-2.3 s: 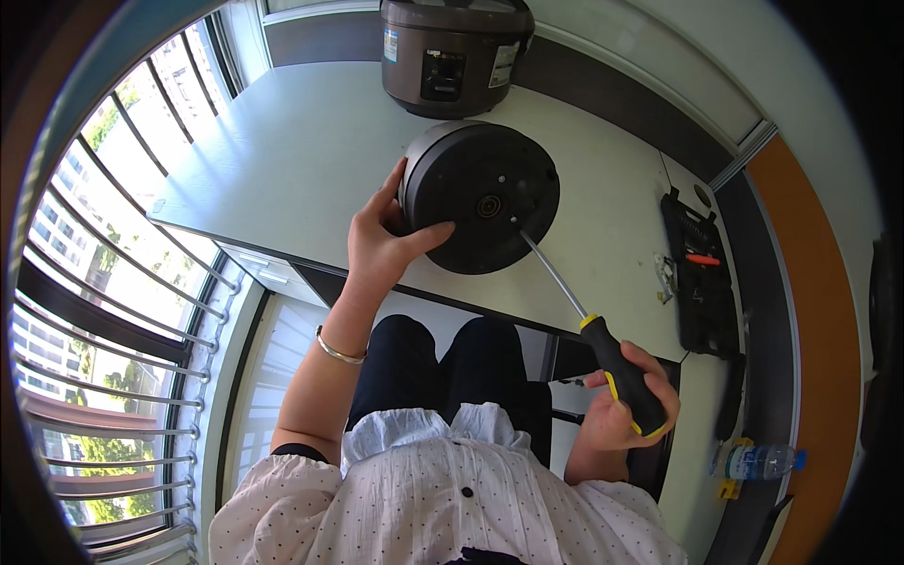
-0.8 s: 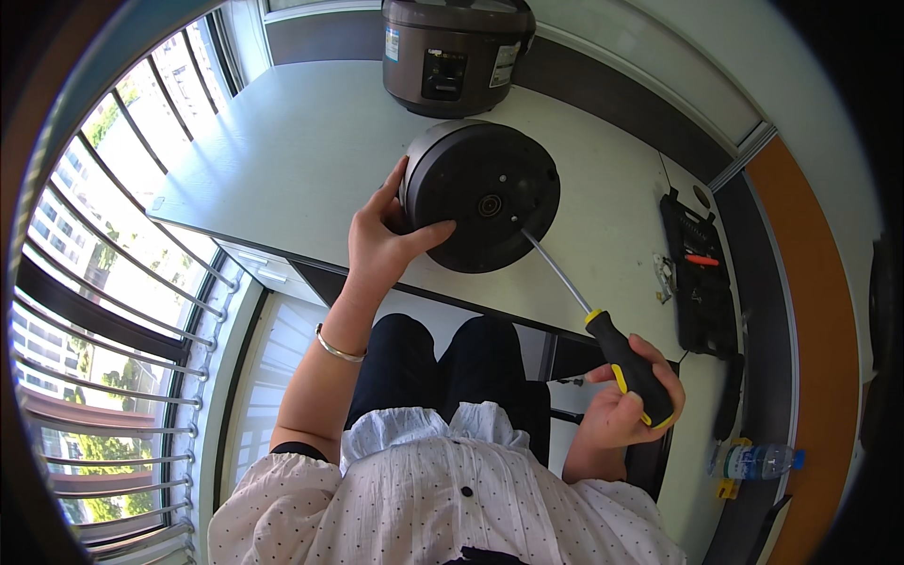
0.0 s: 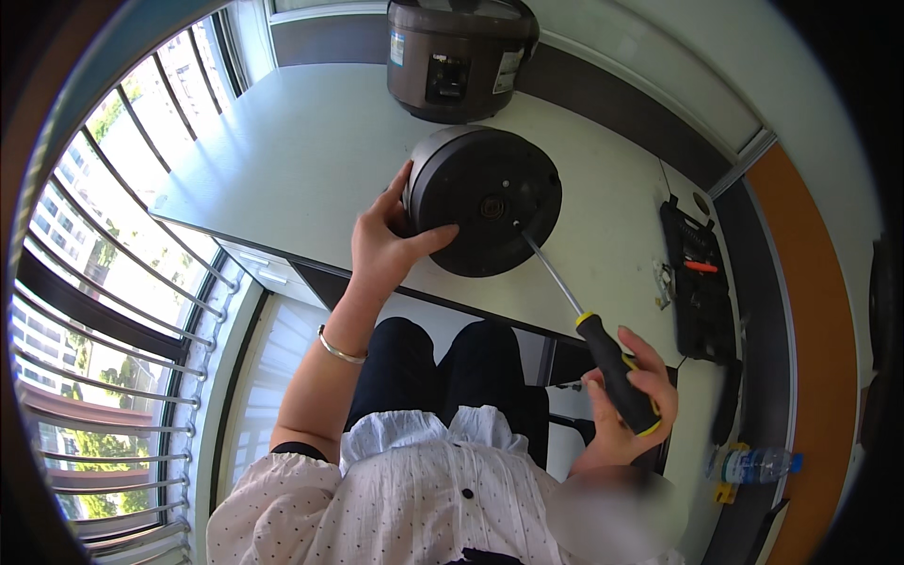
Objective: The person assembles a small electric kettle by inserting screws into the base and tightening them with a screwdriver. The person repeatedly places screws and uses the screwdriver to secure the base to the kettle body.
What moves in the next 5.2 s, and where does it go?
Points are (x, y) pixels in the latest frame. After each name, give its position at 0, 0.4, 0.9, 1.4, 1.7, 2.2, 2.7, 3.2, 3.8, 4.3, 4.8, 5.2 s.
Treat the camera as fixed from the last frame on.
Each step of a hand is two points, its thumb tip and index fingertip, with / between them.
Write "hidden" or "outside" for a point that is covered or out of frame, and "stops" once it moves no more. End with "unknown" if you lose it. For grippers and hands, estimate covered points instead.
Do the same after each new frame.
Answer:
black and yellow screwdriver: (596, 338) (588, 342) (587, 346) (593, 340) (598, 339) (614, 327) (607, 334) (609, 336) (608, 335) (598, 341) (608, 349) (600, 345)
right hand: (584, 386)/(632, 373) (571, 393)/(597, 396) (581, 396)/(601, 368) (584, 397)/(611, 378) (598, 398)/(613, 373) (620, 377)/(643, 359) (616, 379)/(629, 349) (614, 385)/(630, 346) (635, 364)/(633, 344) (608, 364)/(617, 345) (628, 362)/(617, 350) (617, 365)/(613, 346)

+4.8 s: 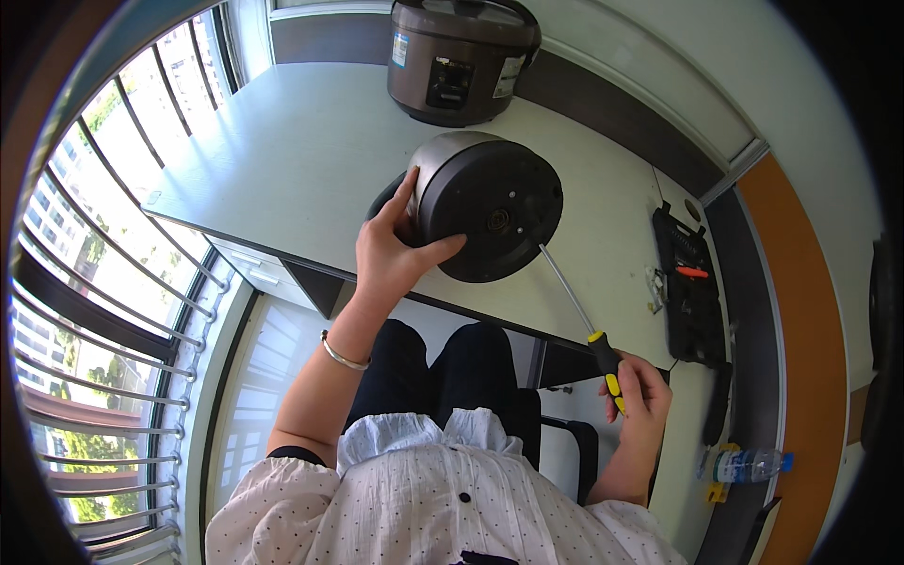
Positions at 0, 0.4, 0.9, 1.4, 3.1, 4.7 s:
black and yellow screwdriver: (603, 352) (595, 348) (591, 348) (591, 348) (572, 361) (567, 356)
right hand: (623, 364)/(612, 353) (612, 367)/(608, 349) (608, 366)/(605, 349) (606, 366)/(604, 347) (589, 352)/(553, 363) (559, 366)/(565, 337)

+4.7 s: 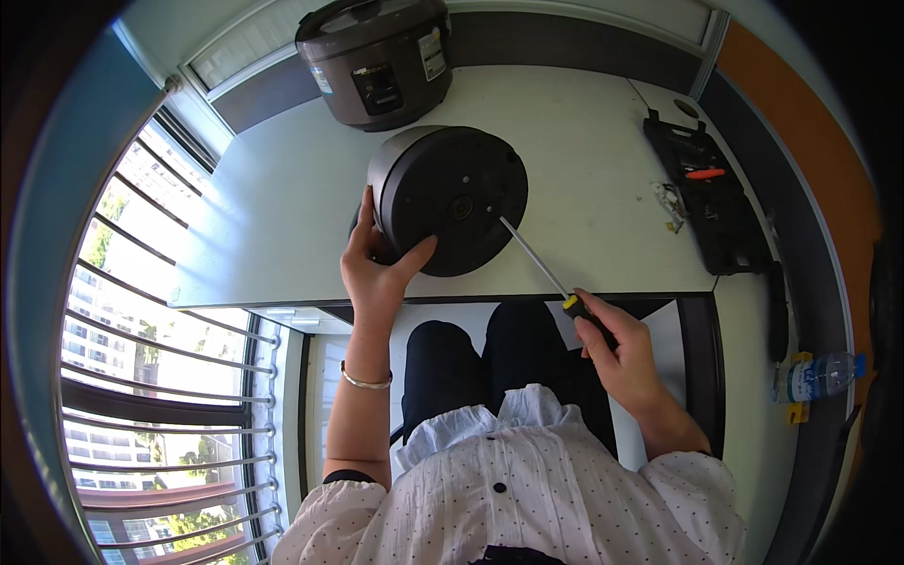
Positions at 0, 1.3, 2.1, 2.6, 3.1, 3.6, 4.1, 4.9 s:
black and yellow screwdriver: (582, 314) (584, 323) (600, 209) (595, 199) stops
right hand: (578, 325)/(577, 292) (597, 307)/(565, 314) (593, 218)/(599, 207) (605, 202)/(608, 196) (637, 207)/(633, 205) (578, 238)/(574, 231) (466, 251)/(464, 241) (459, 244)/(461, 237)

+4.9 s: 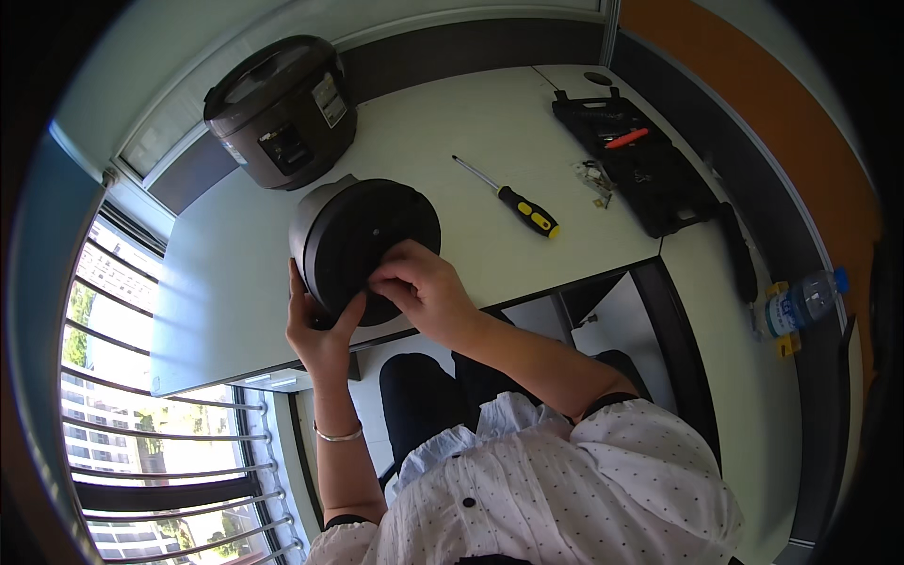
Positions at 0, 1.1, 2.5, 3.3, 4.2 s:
right hand: (380, 286)/(379, 280) (386, 289)/(383, 283) (378, 286)/(367, 277) (378, 292)/(360, 278) (363, 286)/(350, 270)

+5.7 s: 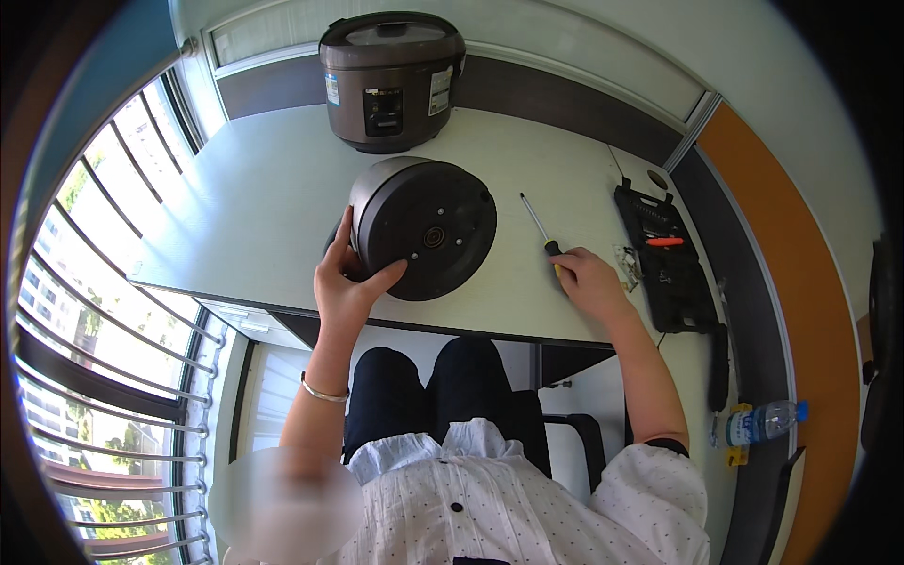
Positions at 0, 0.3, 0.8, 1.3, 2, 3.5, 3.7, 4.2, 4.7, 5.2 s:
black and yellow screwdriver: (555, 254) (564, 250) (556, 350) (515, 352) (511, 356) (525, 368) (529, 364) (530, 364) (524, 369) (523, 370)
small silver screw: (459, 242) (462, 241) (453, 239) (456, 239) (459, 241) (470, 253) stops
small silver screw: (414, 256) (416, 254) (409, 253) (412, 256) (416, 257) (433, 271) stops
left hand: (398, 265)/(352, 213) (400, 263)/(352, 209) (394, 262)/(345, 212) (395, 265)/(346, 214) (398, 269)/(348, 216) (413, 285)/(366, 220) (413, 285)/(367, 220) (418, 288)/(369, 221) (416, 287)/(369, 221) (410, 283)/(364, 219)
right hand: (564, 276)/(553, 262) (567, 264)/(564, 249) (558, 376)/(569, 351) (522, 378)/(527, 354) (517, 382)/(521, 355) (521, 396)/(526, 365) (530, 381)/(539, 359) (526, 385)/(538, 359) (527, 374)/(514, 373) (527, 369)/(507, 370)

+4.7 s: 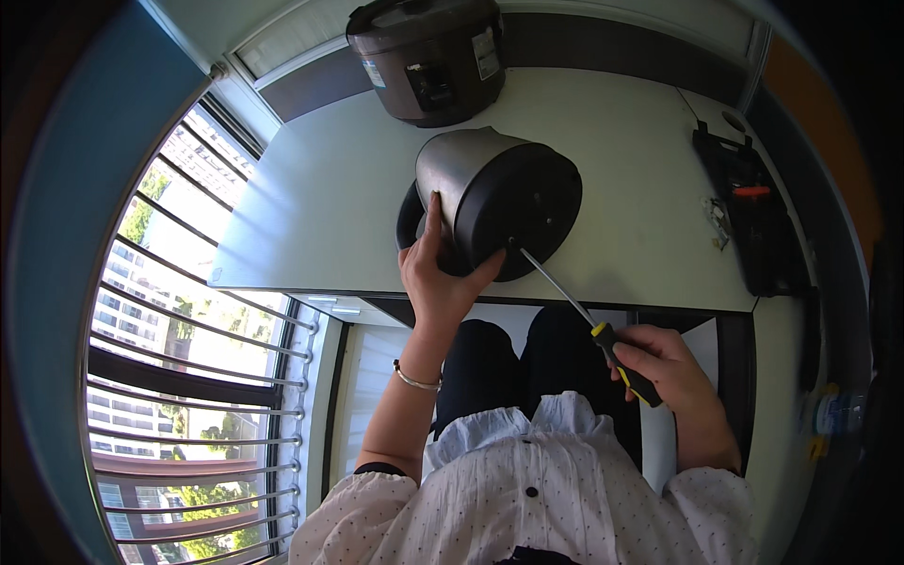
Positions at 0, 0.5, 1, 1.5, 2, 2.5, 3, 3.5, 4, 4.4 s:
black and yellow screwdriver: (610, 343) (607, 345) (605, 348) (604, 349) (596, 354) (585, 338) (585, 335) (589, 338) (602, 319) (643, 293)
small silver screw: (548, 220) (546, 221) (545, 222) (547, 222) (544, 219) (527, 207) (538, 216) (541, 218) (545, 220) (550, 219)
small silver screw: (511, 242) (512, 241) (510, 240) (513, 241) (508, 238) (482, 227) (498, 235) (504, 238) (508, 238) (515, 236)
left hand: (495, 260)/(436, 198) (488, 257)/(429, 197) (492, 261)/(433, 200) (492, 261)/(434, 199) (487, 256)/(426, 198) (468, 241)/(409, 196) (480, 250)/(419, 198) (486, 254)/(425, 198) (492, 258)/(432, 196) (497, 255)/(441, 189)
right hand: (614, 347)/(601, 346) (614, 343)/(594, 343) (612, 339)/(588, 340) (607, 332)/(580, 336) (600, 332)/(567, 341) (575, 346)/(576, 311) (576, 345)/(577, 310) (582, 349)/(581, 312) (609, 343)/(595, 305) (648, 316)/(619, 276)

